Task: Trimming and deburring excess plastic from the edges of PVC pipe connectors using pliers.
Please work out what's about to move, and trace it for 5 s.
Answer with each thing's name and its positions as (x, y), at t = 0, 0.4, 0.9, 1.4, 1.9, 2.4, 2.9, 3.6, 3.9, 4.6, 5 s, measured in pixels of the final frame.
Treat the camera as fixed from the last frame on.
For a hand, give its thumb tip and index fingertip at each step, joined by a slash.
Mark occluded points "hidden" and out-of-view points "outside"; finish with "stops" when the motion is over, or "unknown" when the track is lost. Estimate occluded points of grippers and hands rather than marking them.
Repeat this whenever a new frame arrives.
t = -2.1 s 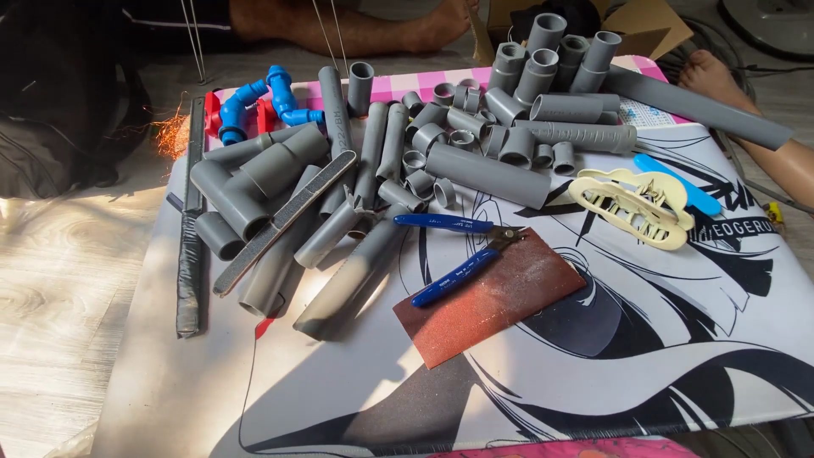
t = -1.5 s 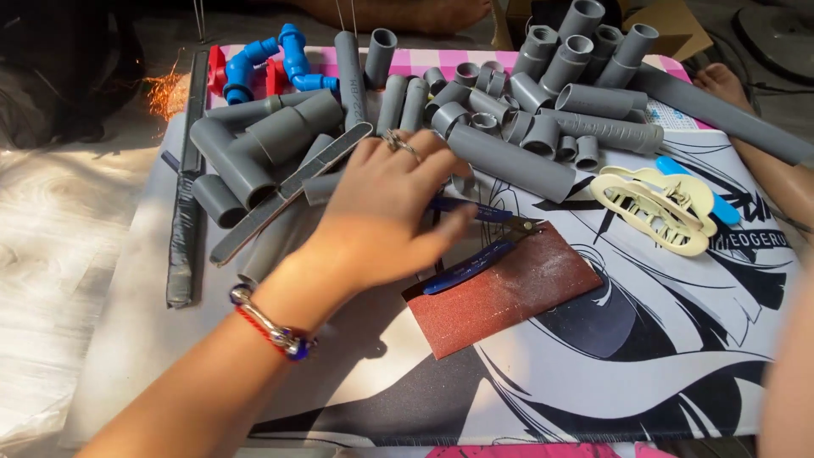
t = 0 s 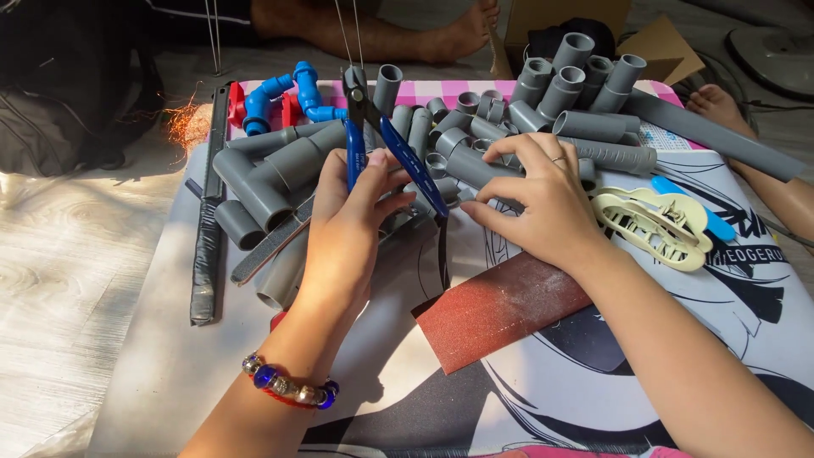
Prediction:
blue-handled cutting pliers: (376, 137) (360, 129) (467, 208) (474, 211) (469, 207) (475, 208) (468, 221) (473, 230) (466, 234) (461, 230) (489, 168)
short gray PVC ring connector: hidden (513, 150) (519, 149) (527, 149) (519, 152) (525, 136) (518, 149) (527, 139) (520, 142) (493, 180) (494, 109)
left hand: (377, 155)/(389, 158) (357, 145)/(375, 134) (461, 216)/(475, 205) (472, 238)/(501, 201) (465, 232)/(495, 196) (473, 243)/(500, 205) (488, 256)/(495, 208) (464, 210)/(495, 213) (479, 230)/(468, 235) (462, 203)/(492, 184) (467, 143)/(500, 133)
right hand: (468, 210)/(483, 207) (506, 161)/(513, 165) (525, 162)/(530, 123) (543, 154)/(540, 140) (536, 160)/(520, 162) (538, 153)/(505, 138) (525, 152)/(519, 163) (531, 147)/(528, 151) (528, 152)/(525, 154) (521, 185)/(508, 179) (519, 110)/(512, 113)

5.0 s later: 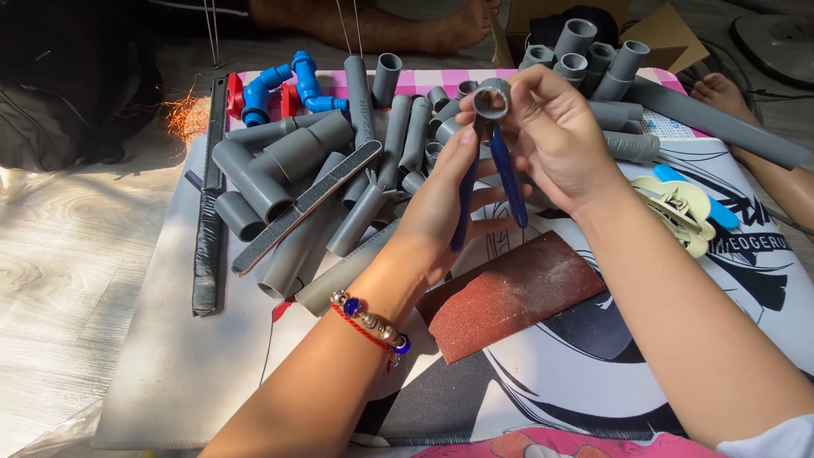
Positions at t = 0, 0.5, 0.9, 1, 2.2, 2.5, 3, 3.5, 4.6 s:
blue-handled cutting pliers: (487, 159) (478, 163) (482, 182) (482, 181) (481, 148) (481, 150) (482, 156) stops
short gray PVC ring connector: (492, 99) (511, 111) (496, 121) (496, 121) (509, 97) (500, 104) (510, 109) stops
left hand: (468, 131)/(499, 121) (511, 202)/(499, 164) (494, 209)/(486, 167) (497, 209)/(489, 170) (478, 166)/(497, 167) (484, 169)/(498, 167) (488, 174)/(494, 157) (497, 177)/(499, 158) (493, 173)/(501, 161)
right hand: (519, 96)/(513, 100) (527, 114)/(530, 91) (505, 129)/(496, 100) (504, 131)/(501, 105) (523, 89)/(502, 73) (519, 96)/(492, 87) (526, 106)/(513, 93) (520, 103)/(507, 78) (531, 102)/(507, 81)

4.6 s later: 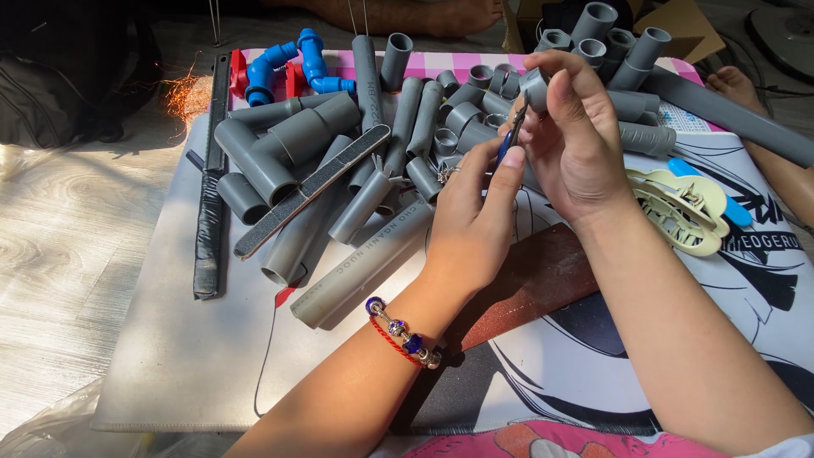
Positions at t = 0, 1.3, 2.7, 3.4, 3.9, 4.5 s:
blue-handled cutting pliers: (509, 142) (502, 148) (504, 150) (509, 149) (509, 160) (507, 159)
left hand: (515, 161)/(521, 149) (513, 160)/(519, 149) (515, 162)/(518, 162) (518, 164)/(519, 158) (533, 173)/(521, 155) (527, 170)/(516, 148)
right hand: (560, 85)/(532, 63) (557, 89)/(527, 64) (562, 79)/(515, 66) (547, 92)/(534, 69) (556, 91)/(535, 74) (541, 96)/(541, 72)

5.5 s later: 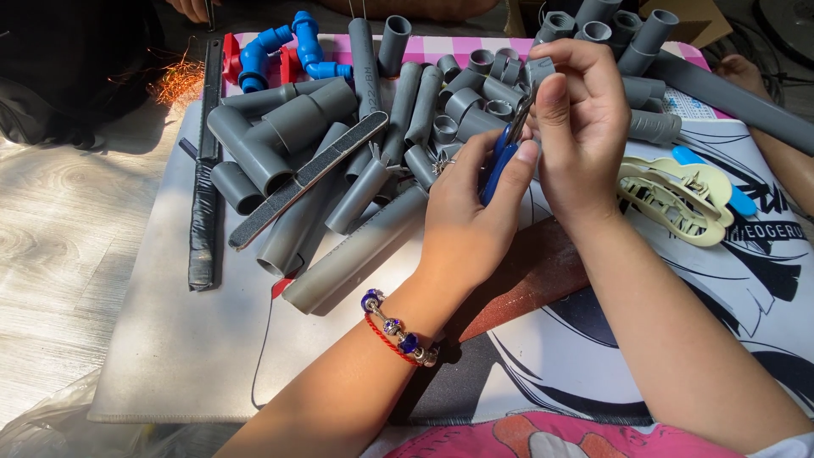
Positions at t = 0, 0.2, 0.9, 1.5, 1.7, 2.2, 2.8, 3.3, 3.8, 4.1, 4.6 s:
left hand: (527, 158)/(518, 142) (526, 158)/(516, 138) (528, 155)/(514, 155) (537, 157)/(504, 189) (530, 159)/(504, 189) (530, 170)/(527, 169) (509, 167)/(542, 146) (525, 152)/(544, 146) (529, 158)/(538, 132) (527, 156)/(537, 132) (535, 168)/(539, 139)
right hand: (543, 81)/(539, 59) (542, 83)/(542, 58) (533, 82)/(543, 56) (564, 77)/(536, 62) (559, 79)/(534, 64) (570, 65)/(532, 57) (543, 75)/(547, 57) stops

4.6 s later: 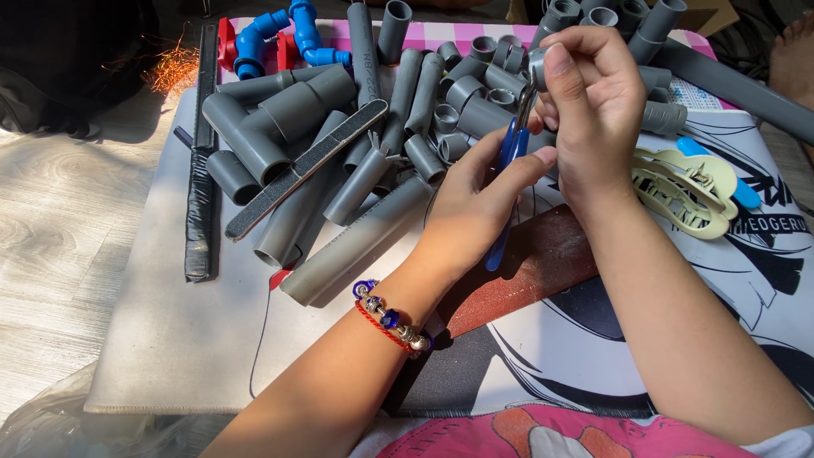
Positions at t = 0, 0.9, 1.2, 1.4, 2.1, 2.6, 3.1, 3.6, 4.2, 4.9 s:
blue-handled cutting pliers: (513, 149) (518, 140) (533, 145) (527, 143) (524, 139) (519, 142) (519, 138) stops
short gray PVC ring connector: (541, 69) (570, 57) (569, 60) (570, 59) (564, 60) (559, 60) (565, 57) stops
left hand: (540, 157)/(543, 128) (539, 194)/(516, 124) (542, 194)/(526, 96) (537, 190)/(518, 93) (536, 188)/(512, 99) (543, 185)/(508, 104) (545, 176)/(514, 120) (544, 162)/(517, 100) (540, 161)/(512, 117) (540, 163)/(517, 113)
right hand: (553, 58)/(553, 49) (586, 48)/(571, 38) (595, 55)/(574, 29) (593, 60)/(572, 35) (587, 61)/(566, 31) (578, 60)/(566, 37) (579, 56)/(572, 34) stops

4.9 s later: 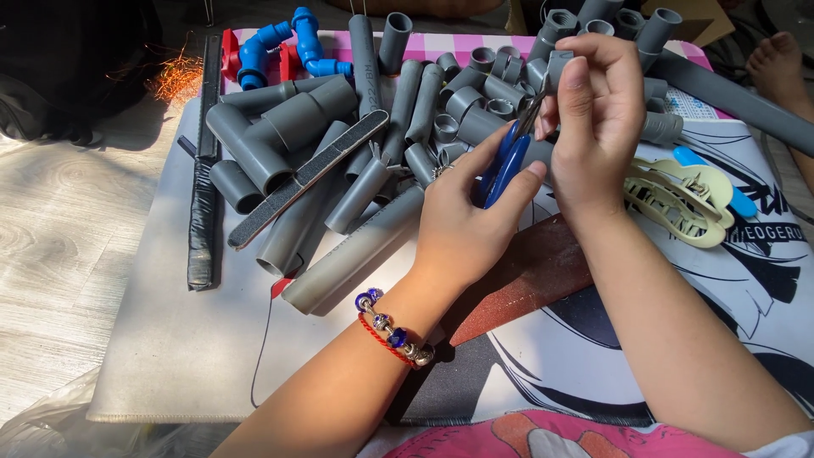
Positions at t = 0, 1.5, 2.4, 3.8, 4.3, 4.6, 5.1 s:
short gray PVC ring connector: (560, 70) (548, 77) (544, 78) (552, 85) (551, 85) (555, 81) (558, 78)
left hand: (535, 176)/(513, 126) (537, 171)/(519, 164) (533, 174)/(516, 172) (539, 193)/(531, 156) (533, 187)/(526, 163) (533, 183)/(519, 170) (512, 209)/(511, 174)
right hand: (570, 70)/(565, 52) (570, 70)/(561, 59) (561, 73)/(551, 58) (577, 68)/(550, 73) (569, 77)/(558, 71) (570, 73)/(564, 63) (563, 74)/(567, 61)

